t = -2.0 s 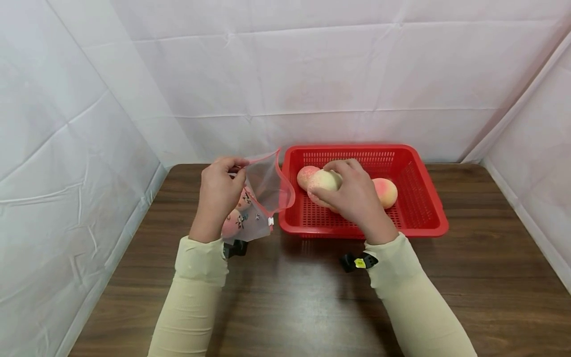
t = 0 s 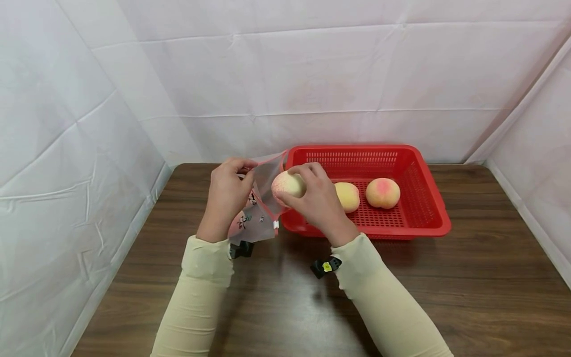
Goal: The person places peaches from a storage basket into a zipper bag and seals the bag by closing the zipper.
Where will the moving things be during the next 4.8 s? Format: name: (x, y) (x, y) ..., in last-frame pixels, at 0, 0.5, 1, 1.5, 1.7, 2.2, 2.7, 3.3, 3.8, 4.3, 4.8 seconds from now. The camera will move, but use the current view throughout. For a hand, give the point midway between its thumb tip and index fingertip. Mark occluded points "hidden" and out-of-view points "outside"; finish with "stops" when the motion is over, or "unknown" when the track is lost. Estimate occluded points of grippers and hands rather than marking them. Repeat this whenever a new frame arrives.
pale cream and pink peach: (287, 187) (282, 192) (279, 194) (250, 217) stops
right hand: (278, 185) (272, 190) (273, 191) (277, 189) (279, 189) (283, 189) (288, 187) (298, 186) (307, 186) (315, 184) (320, 186)

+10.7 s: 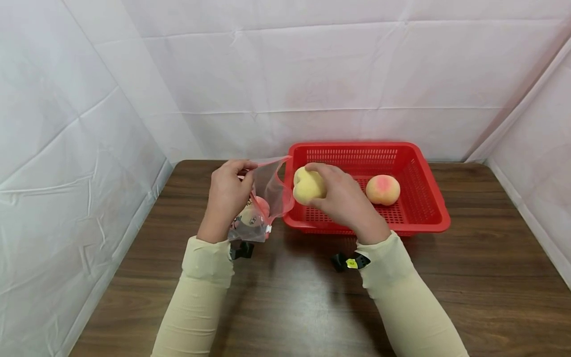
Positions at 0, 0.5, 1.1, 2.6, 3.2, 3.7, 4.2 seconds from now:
yellow peach: (309, 185) (302, 187) (293, 191) (275, 196) (260, 215) stops
right hand: (300, 187) (293, 188) (285, 193) (275, 197) (281, 190) (287, 171) unknown

